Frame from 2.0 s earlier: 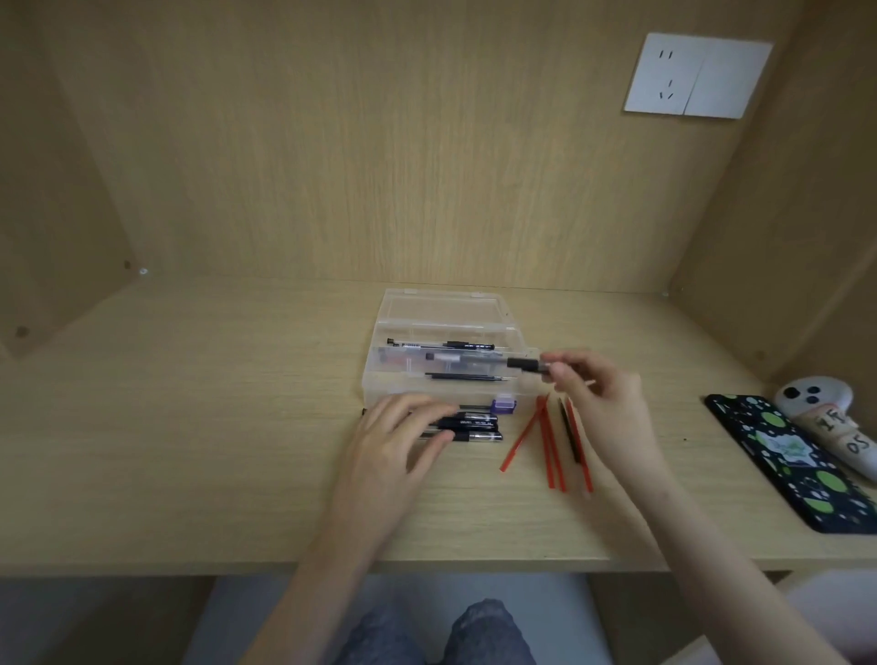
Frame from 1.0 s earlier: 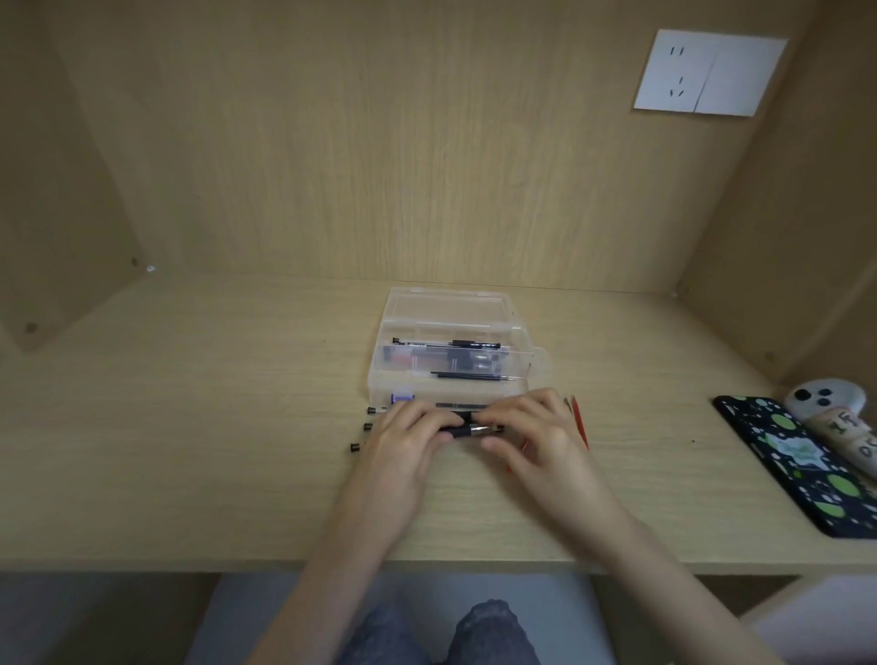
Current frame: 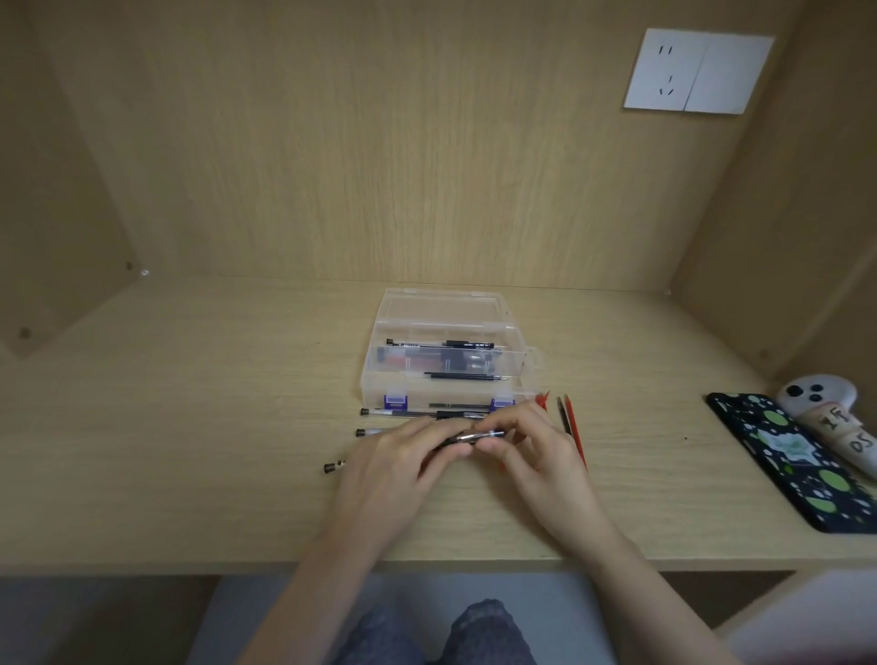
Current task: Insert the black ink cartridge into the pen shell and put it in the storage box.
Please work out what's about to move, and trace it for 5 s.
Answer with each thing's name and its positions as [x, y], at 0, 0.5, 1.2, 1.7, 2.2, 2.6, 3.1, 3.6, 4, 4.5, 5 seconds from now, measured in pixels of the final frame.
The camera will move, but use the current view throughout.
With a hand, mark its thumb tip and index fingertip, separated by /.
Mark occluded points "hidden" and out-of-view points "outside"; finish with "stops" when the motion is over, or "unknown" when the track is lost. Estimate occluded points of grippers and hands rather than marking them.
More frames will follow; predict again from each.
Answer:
clear pen cap with black clip: [484, 436] [463, 458] stops
silver pen tip: hidden [464, 426] [483, 439] [479, 437] [484, 435] [484, 434] [481, 436] [485, 434] [498, 423] [499, 481] [493, 483]
left hand: [472, 444]/[471, 418] [452, 439]/[451, 423] [464, 445]/[468, 430] [465, 443]/[470, 425] [467, 445]/[469, 424] [465, 443]/[459, 429] [467, 445]/[461, 432] [467, 444]/[461, 431] [465, 440]/[457, 427] [460, 434]/[453, 423] [465, 440]/[459, 424]
right hand: [480, 438]/[475, 430] [472, 447]/[469, 434] [472, 447]/[474, 431] [478, 436]/[476, 420] [471, 442]/[471, 431] [476, 441]/[476, 415] [471, 439]/[472, 438] [473, 442]/[472, 430] [487, 427]/[484, 425] [493, 484]/[485, 476] [496, 455]/[495, 431]

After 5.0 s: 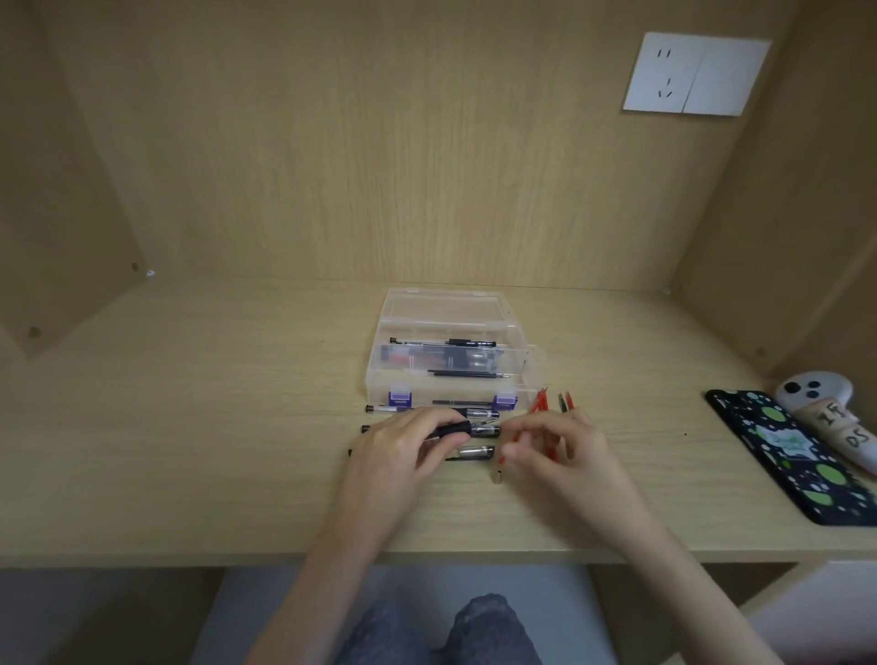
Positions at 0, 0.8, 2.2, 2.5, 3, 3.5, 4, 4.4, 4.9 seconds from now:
black ink cartridge: hidden [568, 414] [531, 431] stops
black ink cartridge: hidden [465, 402] hidden [468, 399] [495, 356] [523, 378] [520, 380] [486, 403] hidden
left hand: [469, 434]/[463, 419] [467, 431]/[467, 414] [456, 423]/[454, 408] [457, 423]/[458, 408] [454, 421]/[452, 407] [447, 416]/[449, 405] [448, 416]/[452, 405] [458, 426]/[459, 408] [458, 427]/[460, 407]
right hand: [499, 449]/[498, 426] [588, 358]/[584, 368] [455, 381]/[486, 400] [459, 392]/[475, 395] [520, 338]/[516, 340] [572, 343]/[556, 349] [570, 348]/[552, 359] [508, 388]/[499, 382] [485, 482]/[481, 466]

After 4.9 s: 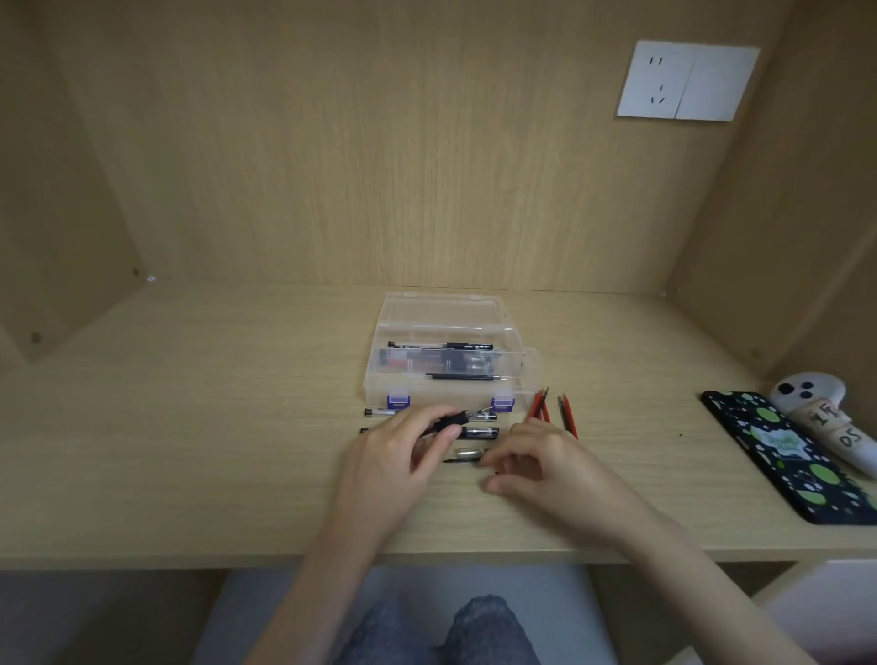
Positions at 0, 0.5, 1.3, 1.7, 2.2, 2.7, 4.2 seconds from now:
clear pen cap with black clip: [467, 457] [467, 457] [467, 457] [467, 457] [467, 457] [467, 457] [524, 395]
silver pen tip: [491, 477] [523, 403] [485, 425] [483, 426] [489, 429] [487, 430] [485, 407]
left hand: [455, 428]/[457, 409] [456, 429]/[458, 416] [463, 433]/[463, 422] [463, 433]/[464, 422] [465, 436]/[468, 426] [466, 438]/[468, 426] [450, 422]/[457, 403]
right hand: [482, 483]/[478, 468] [518, 414]/[514, 402] [486, 404]/[479, 421] [488, 408]/[484, 415] [476, 430]/[480, 434] [492, 404]/[492, 444] [534, 396]/[522, 397]

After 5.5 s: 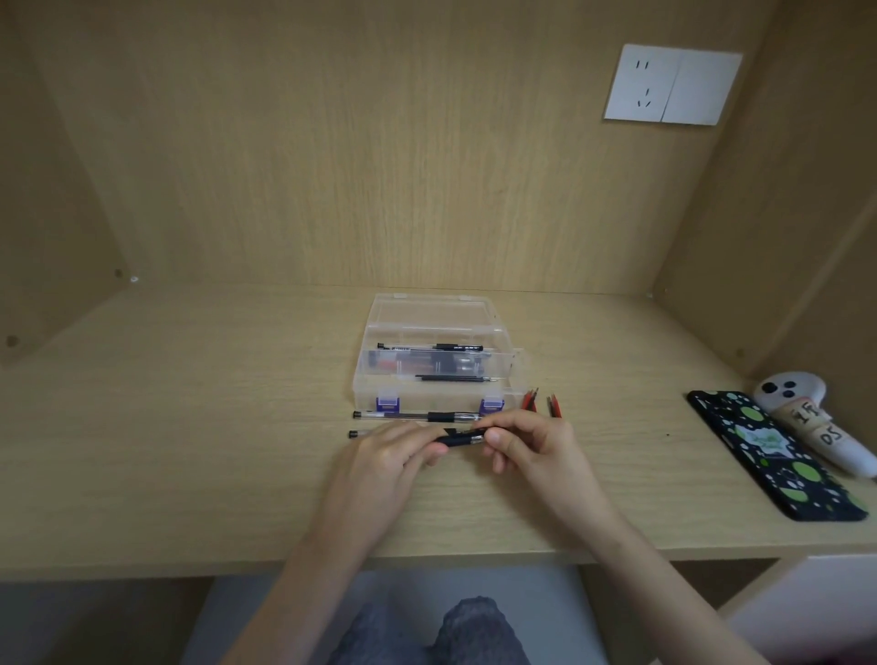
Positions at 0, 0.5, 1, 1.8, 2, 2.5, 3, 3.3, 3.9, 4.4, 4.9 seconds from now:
black gel pen: [434, 441] [434, 435] [465, 324] [431, 347] stops
clear pen cap with black clip: [473, 437] [468, 430] [503, 324] hidden hidden hidden hidden hidden hidden hidden hidden
clear pen cap with black clip: [470, 435] [470, 435] [470, 435] [454, 414] [464, 424] [470, 439] [479, 426] [463, 449] stops
silver pen tip: hidden hidden hidden hidden hidden hidden [449, 428] [459, 420] [475, 441] stops
left hand: [444, 441]/[440, 444] [446, 435]/[443, 436] [439, 439]/[444, 422] [422, 425]/[441, 405] [448, 437]/[450, 421] [463, 443]/[456, 436] [452, 434]/[433, 432] [434, 434]/[433, 420] [452, 445]/[455, 436] stops
right hand: [484, 430]/[470, 426] [483, 423]/[469, 424] [524, 322]/[513, 318] [460, 407]/[453, 398] [467, 430]/[461, 414] [470, 442]/[463, 435] [483, 434]/[480, 424] [467, 452]/[465, 431] [465, 444]/[463, 437] [462, 448]/[470, 428] [464, 442]/[465, 436]

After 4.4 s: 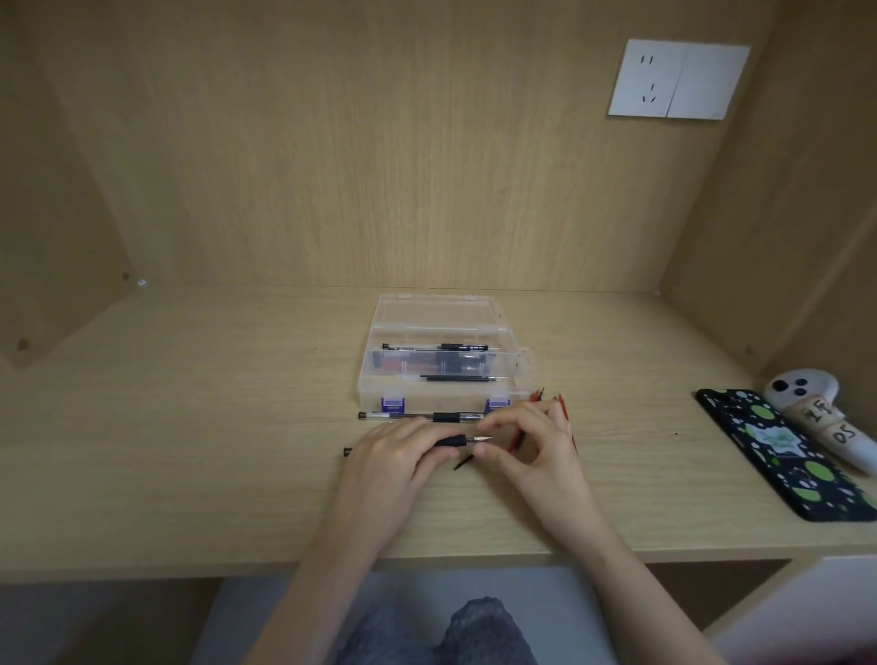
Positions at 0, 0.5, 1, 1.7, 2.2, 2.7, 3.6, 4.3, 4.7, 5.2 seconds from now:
silver pen tip: [481, 439] [479, 439] [479, 438] [480, 438] [515, 420] [488, 469] [494, 474] stops
partly used black ink cartridge: hidden hidden hidden hidden hidden hidden [474, 424] [544, 436] [534, 443] [534, 443]
right hand: [468, 448]/[475, 429] [469, 442]/[470, 436] [467, 446]/[470, 418] [467, 446]/[468, 423] [503, 424]/[504, 417] [473, 473]/[475, 460] [487, 421]/[485, 417] [542, 379]/[549, 392] [502, 352]/[493, 354] [459, 367]/[484, 397]

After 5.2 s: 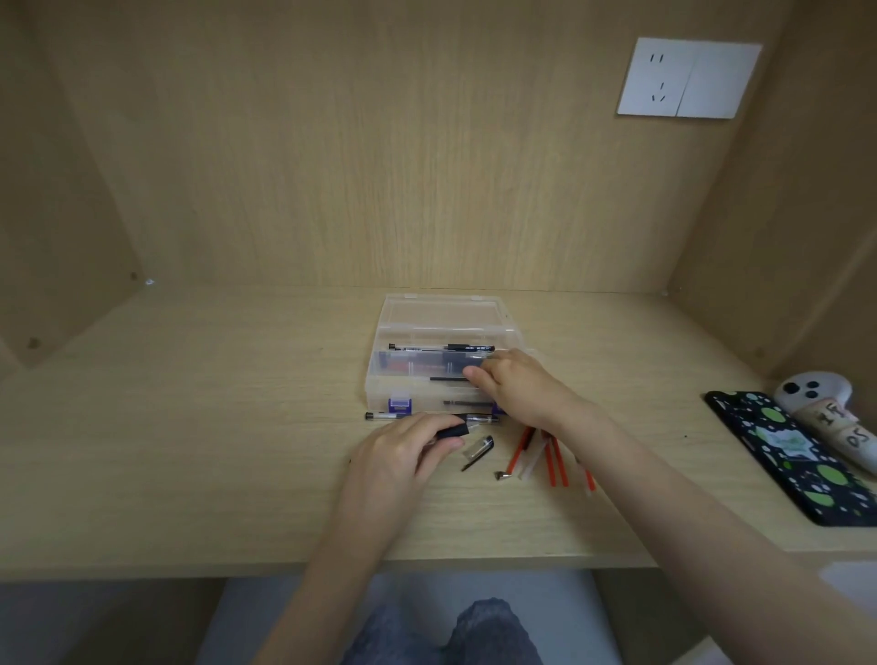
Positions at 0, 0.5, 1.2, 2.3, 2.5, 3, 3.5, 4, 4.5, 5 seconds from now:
silver pen tip: [502, 476] [502, 476] [502, 476] [502, 476] [502, 476] [502, 476] [499, 477] [494, 481] [511, 422] [485, 434]
black ink cartridge: [477, 403] [480, 403] [496, 371] [532, 389] [524, 391] hidden hidden hidden hidden hidden
right hand: [467, 368]/[492, 398] [463, 383]/[481, 405] [505, 369]/[499, 364] [559, 367]/[538, 375] [550, 369]/[529, 378] [498, 485]/[500, 469] [495, 478]/[502, 477] [488, 485]/[492, 481] [507, 431]/[510, 419] [480, 428]/[483, 438]

